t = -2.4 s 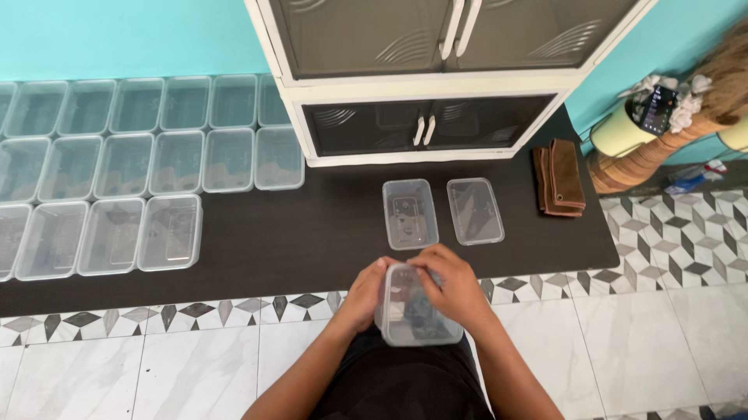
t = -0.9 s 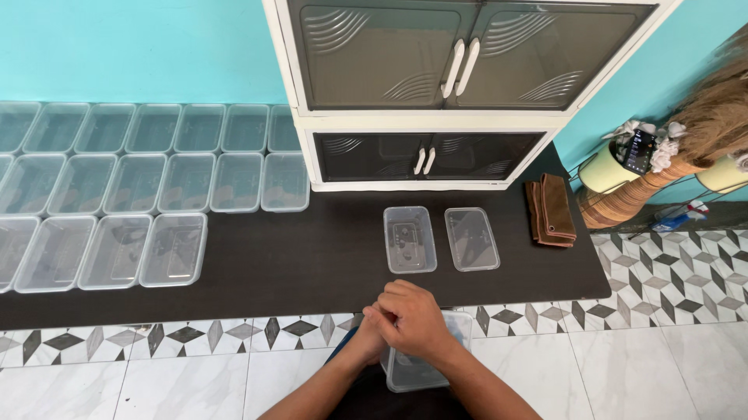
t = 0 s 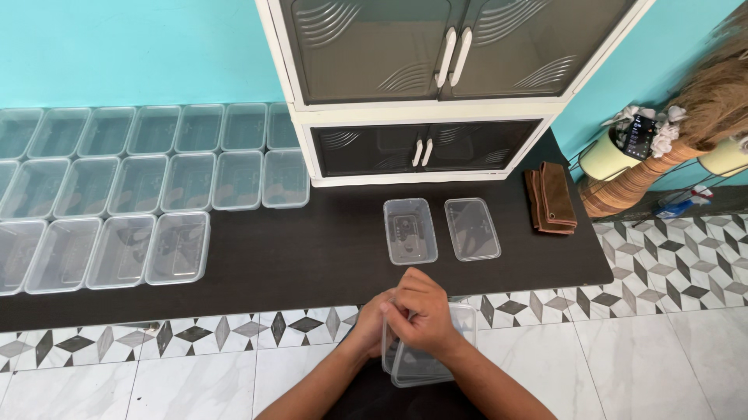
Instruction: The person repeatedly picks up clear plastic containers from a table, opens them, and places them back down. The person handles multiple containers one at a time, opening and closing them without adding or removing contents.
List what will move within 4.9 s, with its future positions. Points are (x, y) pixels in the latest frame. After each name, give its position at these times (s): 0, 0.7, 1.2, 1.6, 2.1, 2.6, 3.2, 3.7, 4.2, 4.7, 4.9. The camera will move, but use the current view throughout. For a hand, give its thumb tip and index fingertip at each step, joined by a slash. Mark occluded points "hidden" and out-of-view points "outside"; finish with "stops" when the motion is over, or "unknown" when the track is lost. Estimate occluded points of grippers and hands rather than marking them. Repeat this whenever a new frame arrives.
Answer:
clear plastic container: (424, 341) (393, 288) (392, 288) (418, 315) (406, 327) (410, 332) (410, 336) (408, 338) (408, 339) (410, 340) (402, 336)
clear plastic lid: (432, 345) (397, 284) (391, 286) (422, 314) (408, 327) (413, 332) (414, 338) (413, 340) (414, 342) (415, 341) (426, 345)
left hand: (399, 292)/(408, 299) (357, 258)/(375, 261) (346, 271)/(366, 266) (367, 277)/(384, 269) (365, 272)/(394, 275) (374, 268)/(397, 267) (388, 276)/(399, 270) (386, 280)/(398, 285) (382, 282)/(398, 288) (379, 275)/(403, 282) (367, 273)/(389, 285)
right hand: (383, 305)/(403, 317) (407, 286)/(415, 260) (428, 272)/(423, 260) (440, 271)/(430, 264) (415, 269)/(408, 258) (360, 280)/(379, 278) (355, 283)/(384, 283) (360, 279)/(382, 288) (365, 279)/(384, 288) (376, 277)/(388, 290) (404, 274)/(418, 292)

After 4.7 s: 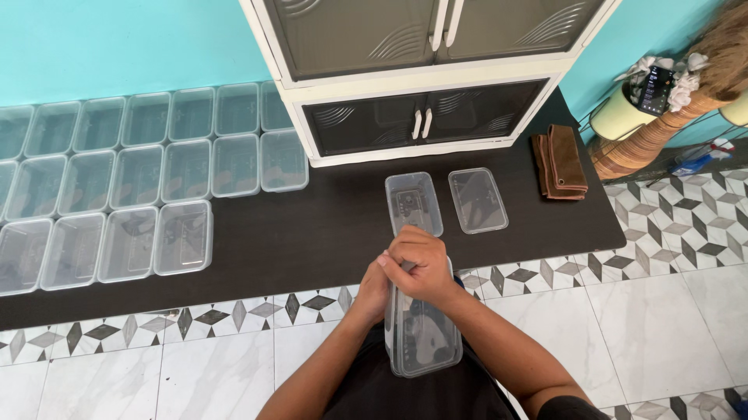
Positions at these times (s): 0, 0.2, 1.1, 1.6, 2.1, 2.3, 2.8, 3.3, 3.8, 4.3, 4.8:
clear plastic container: (420, 315) (411, 311) (391, 272) (412, 276) (420, 297) (419, 298) (423, 311) (433, 312) (433, 313) (437, 315) (423, 312)
clear plastic lid: (425, 317) (437, 321) (391, 269) (414, 273) (422, 297) (420, 299) (426, 310) (437, 313) (437, 313) (442, 315) (445, 317)
left hand: (385, 253)/(410, 258) (373, 251)/(396, 262) (331, 242)/(362, 229) (360, 241)/(372, 234) (376, 253)/(402, 264) (375, 255)/(403, 266) (398, 268)/(417, 262) (407, 271)/(414, 275) (406, 274)/(414, 277) (407, 276)/(414, 278) (387, 268)/(407, 277)
right hand: (382, 256)/(395, 268) (411, 252)/(426, 269) (444, 258)/(434, 242) (443, 258)/(436, 254) (442, 266)/(435, 265) (434, 268)/(429, 264) (384, 272)/(395, 268) (367, 279)/(395, 279) (374, 280)/(399, 285) (378, 284)/(394, 286) (411, 278)/(425, 289)

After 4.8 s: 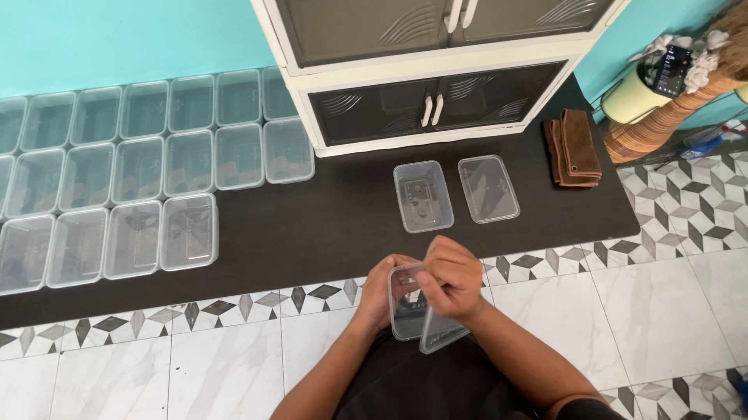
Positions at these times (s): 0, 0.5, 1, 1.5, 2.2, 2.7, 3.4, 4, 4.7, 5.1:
clear plastic container: (428, 302) (437, 295) (400, 263) (415, 254) (413, 287) (424, 299) (422, 300) (412, 296) (385, 271) (367, 252)
clear plastic lid: (451, 310) (441, 293) (400, 259) (414, 250) (412, 287) (427, 299) (424, 300) (443, 311) (468, 290) (459, 283)
left hand: (390, 258)/(411, 267) (390, 252)/(406, 249) (350, 243)/(369, 240) (366, 254)/(376, 249) (370, 235)/(398, 239) (386, 245)/(407, 234) (388, 243)/(409, 247) (374, 242)/(400, 248) (344, 235)/(365, 230) (327, 228)/(342, 222)
right hand: (416, 271)/(429, 282) (382, 268)/(392, 261) (454, 249)/(471, 215) (459, 236)/(438, 233) (422, 261)/(427, 228) (381, 255)/(393, 246) (369, 248)/(398, 251) (404, 233)/(430, 247) (479, 207)/(487, 231) (485, 211)/(490, 233)

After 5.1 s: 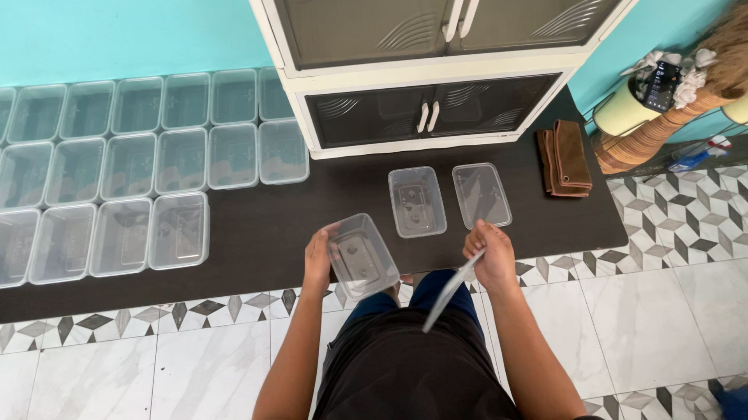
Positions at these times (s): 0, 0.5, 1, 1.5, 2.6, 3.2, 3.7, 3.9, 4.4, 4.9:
clear plastic container: (362, 257) (349, 241) stops
clear plastic lid: (453, 291) (430, 260) (426, 243) (418, 244) (409, 232) (429, 218) (422, 225) (421, 224) (420, 225) (415, 236)
left hand: (323, 231)/(339, 226) (322, 220)/(319, 211) (369, 241)/(362, 219) (397, 257)/(395, 248) (386, 243)/(386, 237) (389, 240)/(382, 223) (394, 240)/(393, 230) (393, 240)/(394, 231) (392, 239)/(394, 232) (363, 219)/(374, 216)
right hand: (481, 221)/(486, 243) (468, 244)/(470, 266) (467, 244)/(462, 265) (463, 244)/(457, 262) (424, 269)/(405, 247) (447, 247)/(444, 220) (446, 246)/(440, 223) (447, 245)/(439, 222) (444, 247)/(438, 224) (450, 245)/(431, 227)

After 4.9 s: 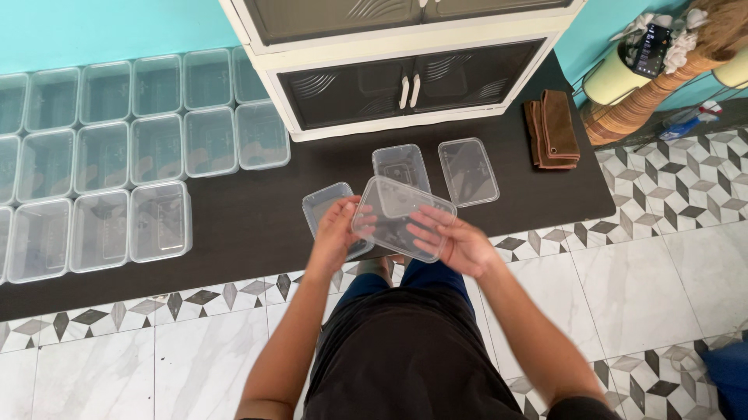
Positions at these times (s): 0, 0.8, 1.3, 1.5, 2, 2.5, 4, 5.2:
clear plastic lid: (403, 218) (414, 216) (414, 220) (411, 220) (411, 213) (417, 215) (467, 168) (466, 166)
left hand: (350, 204)/(361, 200) (388, 240)/(392, 233) (391, 246)/(393, 241) (390, 245)/(391, 240) (391, 240)/(393, 235) (401, 244)/(402, 238) (413, 262)/(417, 242) (414, 261)/(417, 240)
right hand: (439, 225)/(420, 208) (413, 183)/(403, 200) (401, 188)/(385, 196) (397, 174)/(391, 154) (456, 232)/(460, 216) (452, 237)/(451, 234) (498, 183)/(497, 182) (445, 202)/(498, 168)

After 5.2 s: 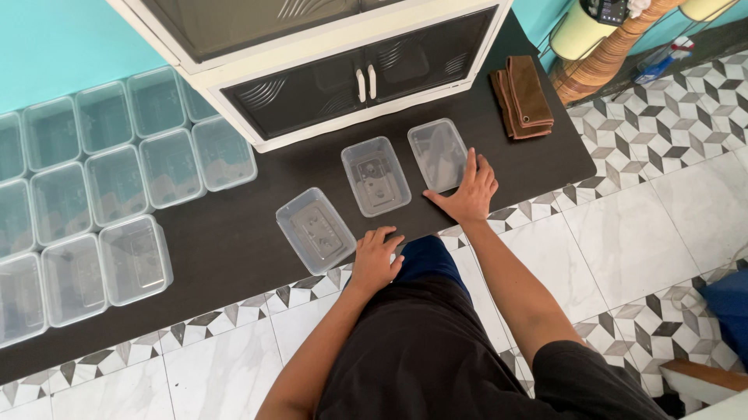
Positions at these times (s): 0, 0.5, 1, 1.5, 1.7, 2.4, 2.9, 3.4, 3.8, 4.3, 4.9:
left hand: (401, 260)/(401, 238) (401, 260)/(402, 238) (400, 263)/(402, 239) (402, 263)/(401, 238) (401, 262)/(401, 238) (321, 244)/(303, 224) (297, 269)/(282, 251) (308, 271)/(295, 249) (310, 268)/(297, 246) (289, 241)/(277, 220) (342, 170)/(357, 157)
right hand: (425, 194)/(474, 151) (435, 193)/(479, 154) (434, 192)/(481, 155) (435, 191)/(480, 155) (436, 190)/(481, 155) (401, 225)/(417, 188) (349, 261)/(348, 226) (352, 262)/(350, 228) (353, 262)/(351, 227) (372, 257)/(368, 228) (372, 266)/(361, 248)

